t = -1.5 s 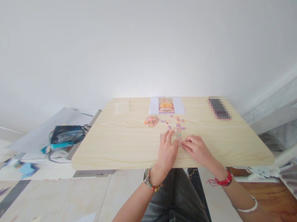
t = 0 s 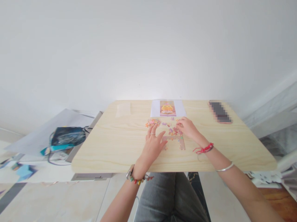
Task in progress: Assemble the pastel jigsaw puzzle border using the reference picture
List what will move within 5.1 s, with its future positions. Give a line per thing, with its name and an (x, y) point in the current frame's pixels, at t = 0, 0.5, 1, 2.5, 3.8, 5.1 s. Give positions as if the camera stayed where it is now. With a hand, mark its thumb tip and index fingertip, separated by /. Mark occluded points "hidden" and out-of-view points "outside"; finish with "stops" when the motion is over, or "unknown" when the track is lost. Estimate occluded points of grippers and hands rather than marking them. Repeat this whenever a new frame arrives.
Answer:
pink-purple puzzle piece: (176, 131) (175, 131) (173, 132) (186, 142) (177, 151) (184, 131)
left hand: (164, 140)/(165, 133) (163, 134)/(165, 130) (169, 132)/(170, 132) (175, 146)/(178, 139) (175, 151)/(176, 154) (162, 143)/(164, 140)
right hand: (178, 125)/(178, 130) (176, 129)/(176, 131) (176, 132)/(176, 134) (184, 142)/(182, 145) (183, 152)/(177, 151) (186, 132)/(185, 132)

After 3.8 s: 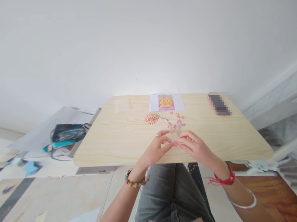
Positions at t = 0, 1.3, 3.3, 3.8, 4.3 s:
pink-purple puzzle piece: (175, 144) (182, 124) stops
left hand: (173, 144)/(174, 146) (160, 136)/(162, 134) (153, 134)/(155, 131) stops
right hand: (181, 144)/(175, 144) (184, 125)/(183, 125) (181, 115)/(181, 117) (183, 114)/(182, 116) (183, 118)/(183, 120)

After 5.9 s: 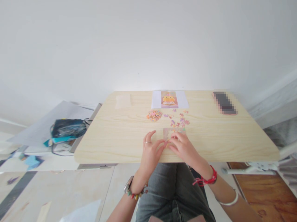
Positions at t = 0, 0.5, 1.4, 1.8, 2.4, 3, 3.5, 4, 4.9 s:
left hand: (164, 144)/(165, 142) (162, 144)/(164, 142) (163, 144)/(165, 141) (163, 142)/(166, 141) (161, 139)/(162, 136) (156, 134)/(158, 131) stops
right hand: (169, 145)/(168, 144) (169, 145)/(168, 143) (169, 143)/(167, 145) (168, 143)/(168, 146) (186, 124)/(182, 125) (187, 121)/(185, 121) (188, 119)/(186, 119) (186, 117)/(184, 119) unknown

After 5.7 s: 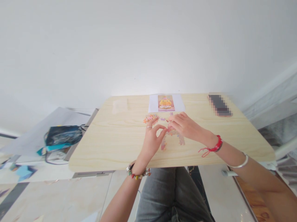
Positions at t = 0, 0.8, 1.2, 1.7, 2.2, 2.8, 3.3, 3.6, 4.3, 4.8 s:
rose pink puzzle piece: (169, 128) (176, 139) (178, 146) (184, 145) (183, 146) (183, 147) (182, 147) (182, 147) (182, 145) (182, 144)
left hand: (165, 129)/(166, 130) (165, 139)/(169, 135) (157, 142)/(161, 138) (167, 147)/(172, 144) (174, 148)/(179, 147) (178, 150)/(184, 146) (178, 152)/(184, 147) (162, 143)/(165, 134) (160, 143)/(163, 133) (158, 139)/(162, 131)
right hand: (171, 126)/(170, 127) (180, 141)/(177, 139) (181, 147)/(179, 146) (187, 146)/(185, 146) (186, 147)/(184, 146) (186, 147)/(184, 147) (186, 147)/(183, 147) (185, 146)/(181, 136) (182, 144)/(178, 132) (184, 136)/(179, 127)

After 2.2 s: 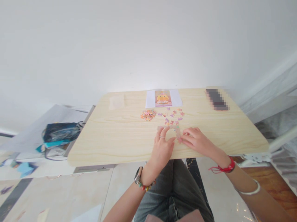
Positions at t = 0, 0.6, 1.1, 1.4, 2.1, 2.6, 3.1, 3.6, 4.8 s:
left hand: (171, 143)/(176, 141) (174, 144)/(180, 140) (174, 146)/(180, 141) (159, 137)/(162, 129) (157, 138)/(159, 128) (155, 134)/(159, 126) (152, 135)/(155, 128) (154, 141)/(155, 135) (152, 141)/(154, 134)
right hand: (182, 141)/(181, 141) (182, 141)/(181, 141) (182, 141)/(180, 141) (181, 140)/(178, 131) (179, 138)/(175, 126) (180, 130)/(176, 122) (175, 113)/(177, 115) (181, 127)/(181, 128) (172, 120)/(172, 120)

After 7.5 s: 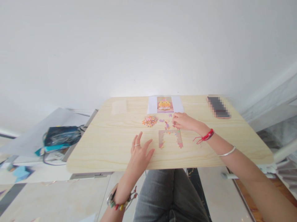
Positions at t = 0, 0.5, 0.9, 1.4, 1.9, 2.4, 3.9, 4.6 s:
peach and pink puzzle piece: (174, 125) (175, 125) (175, 125) (182, 149) (181, 148) (167, 150) (162, 151) (167, 152)
left hand: (151, 148)/(152, 141) (152, 148)/(153, 141) (152, 149)/(154, 142) (162, 155)/(164, 146) (165, 158)/(168, 149) (154, 155)/(157, 148) (158, 153)/(159, 151) (165, 153)/(163, 151)

